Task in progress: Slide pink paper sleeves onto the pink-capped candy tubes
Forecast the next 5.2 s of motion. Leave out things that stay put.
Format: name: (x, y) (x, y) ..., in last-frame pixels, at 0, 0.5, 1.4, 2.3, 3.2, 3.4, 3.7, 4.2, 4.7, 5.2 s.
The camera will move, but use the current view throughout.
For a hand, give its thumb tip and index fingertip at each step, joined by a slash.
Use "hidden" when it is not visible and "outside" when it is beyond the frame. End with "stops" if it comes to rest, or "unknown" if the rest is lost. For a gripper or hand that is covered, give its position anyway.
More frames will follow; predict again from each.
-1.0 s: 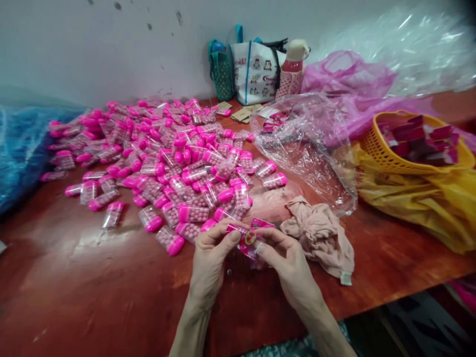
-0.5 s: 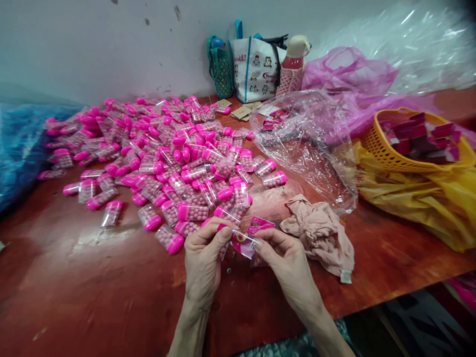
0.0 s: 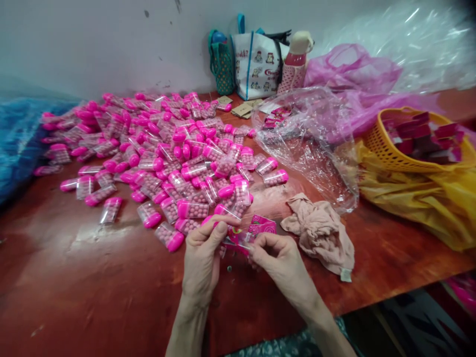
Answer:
pink printed sleeve: (239, 241) (239, 237) (207, 231) (196, 229) (184, 217) (188, 217) (195, 218) (205, 214) (202, 211) (204, 210)
left hand: (229, 222)/(233, 219) (232, 220)/(235, 224) (194, 214)/(188, 210) (186, 221)/(184, 219) (190, 228)/(191, 228) (196, 226)/(200, 226) (209, 223)/(208, 222) (218, 226)/(221, 227) (211, 224)/(216, 222) (214, 224)/(218, 219)
right hand: (249, 243)/(257, 261) (250, 245)/(240, 242) (235, 194)/(242, 191) (221, 241)/(225, 237) (223, 247)/(226, 228) (218, 247)/(224, 231) (217, 245)/(222, 233) (222, 246)/(227, 234) (221, 237)/(222, 234) (225, 237)/(228, 230)

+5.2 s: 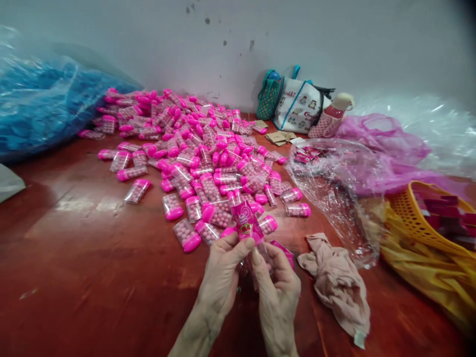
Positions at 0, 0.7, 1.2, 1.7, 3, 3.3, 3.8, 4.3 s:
pink printed sleeve: (246, 221) (266, 226) (268, 227) (291, 234) (275, 231) (269, 231) (248, 230) (251, 232)
pink-capped candy tube: (257, 252) (260, 258) (252, 255) (269, 252) (260, 258) (266, 272) (251, 257) (253, 259)
left hand: (256, 239)/(257, 234) (261, 245)/(264, 233) (253, 237)/(247, 225) (275, 256)/(266, 232) (265, 244)/(257, 228) (266, 242)/(265, 250) (257, 236)/(258, 240) (256, 239)/(265, 245)
right hand: (256, 255)/(255, 248) (274, 243)/(269, 234) (259, 250)/(252, 247) (278, 238)/(273, 255) (268, 244)/(259, 255) (271, 246)/(259, 257) (249, 262)/(246, 277) (250, 264)/(247, 275)

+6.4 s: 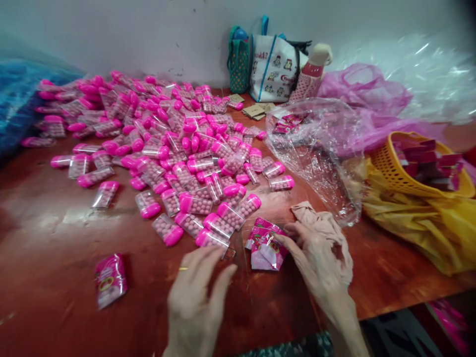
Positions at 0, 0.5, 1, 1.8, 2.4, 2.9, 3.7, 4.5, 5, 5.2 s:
pink printed sleeve: (268, 243) (268, 243) (268, 243) (277, 246) (380, 243) (344, 248) (260, 247) (234, 252) (224, 252) (221, 257)
left hand: (224, 266)/(222, 251) (263, 247)/(269, 240) (260, 250)/(265, 239) (255, 247)/(262, 233) (303, 251)/(300, 236) (305, 239)/(309, 241) (266, 245)/(264, 234) (242, 234)/(235, 241) (231, 244)/(218, 232) (224, 244)/(210, 238)
right hand: (294, 233)/(290, 229) (318, 224)/(312, 233) (285, 243)/(283, 251) (292, 237)/(289, 234) (385, 250)/(400, 244) (360, 251)/(364, 240) (264, 255)/(266, 270) (237, 262)/(239, 261) (243, 256)/(233, 267) (235, 262)/(233, 251)

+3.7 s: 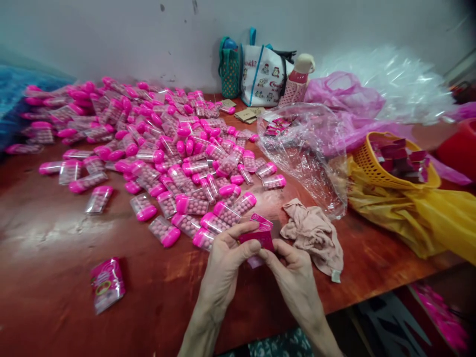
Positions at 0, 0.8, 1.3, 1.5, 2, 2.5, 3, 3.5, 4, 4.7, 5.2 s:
pink printed sleeve: (256, 242) (232, 248) (221, 249) (219, 254) (222, 254) (228, 256) (231, 250) (231, 253) (203, 248) (181, 237) (187, 241)
pink-capped candy tube: (227, 213) (227, 213) (227, 213) (227, 213) (227, 213) (227, 213) (227, 213) (227, 213) (227, 213) (221, 242) (218, 252)
left hand: (261, 237)/(259, 228) (238, 230)/(232, 237) (228, 239)/(215, 229) (222, 240)/(208, 236) (219, 244)/(208, 243) (220, 243)/(209, 248) (228, 249)/(216, 237) (225, 249)/(219, 246) (195, 242)/(188, 240) (165, 235)/(164, 226) (179, 237)/(178, 225)
right hand: (260, 249)/(262, 263) (234, 256)/(237, 256) (240, 251)/(231, 262) (233, 256)/(230, 247) (232, 249)/(231, 260) (238, 247)/(231, 260) (244, 246)/(238, 254) (237, 252)/(237, 252) (232, 242)/(230, 247) (222, 244)/(227, 245) (220, 251)/(217, 252)

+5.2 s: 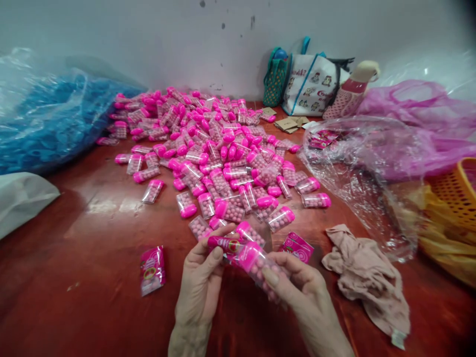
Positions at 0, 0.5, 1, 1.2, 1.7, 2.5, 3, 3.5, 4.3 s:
pink printed sleeve: (226, 247) (224, 236) (223, 234) (231, 236) (226, 235) (231, 235) (227, 238) (234, 239) (243, 237)
pink-capped candy tube: (261, 270) (254, 262) (247, 266) (251, 263) (245, 268) (249, 267) (245, 266) (250, 265) (257, 269)
left hand: (224, 244)/(222, 230) (232, 245)/(228, 236) (227, 246)/(232, 242) (231, 249)/(240, 245) (228, 250)/(242, 247) (240, 249)/(255, 249) (238, 250)/(247, 243) (248, 256)/(254, 250) (253, 251)/(258, 253)
right hand: (265, 270)/(259, 268) (253, 273)/(253, 262) (246, 275)/(246, 258) (253, 274)/(252, 257) (249, 283)/(250, 258) (250, 285)/(252, 259) (249, 280)/(246, 254) (250, 282)/(248, 256) (250, 277)/(248, 260)

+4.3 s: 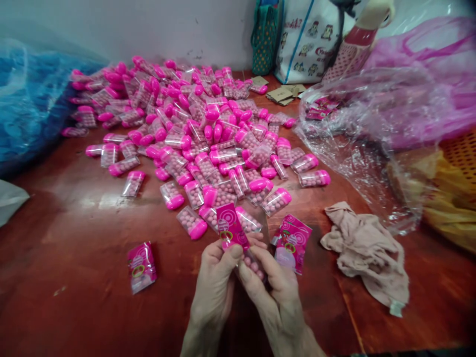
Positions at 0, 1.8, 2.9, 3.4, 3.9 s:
pink printed sleeve: (232, 228) (249, 230) (236, 251) hidden hidden
pink-capped candy tube: (249, 261) (257, 252) (242, 265) hidden hidden
right hand: (243, 270)/(239, 252) (246, 267)/(250, 285) (235, 280)/(234, 300) (368, 255)/(376, 226) (368, 243)/(373, 243)

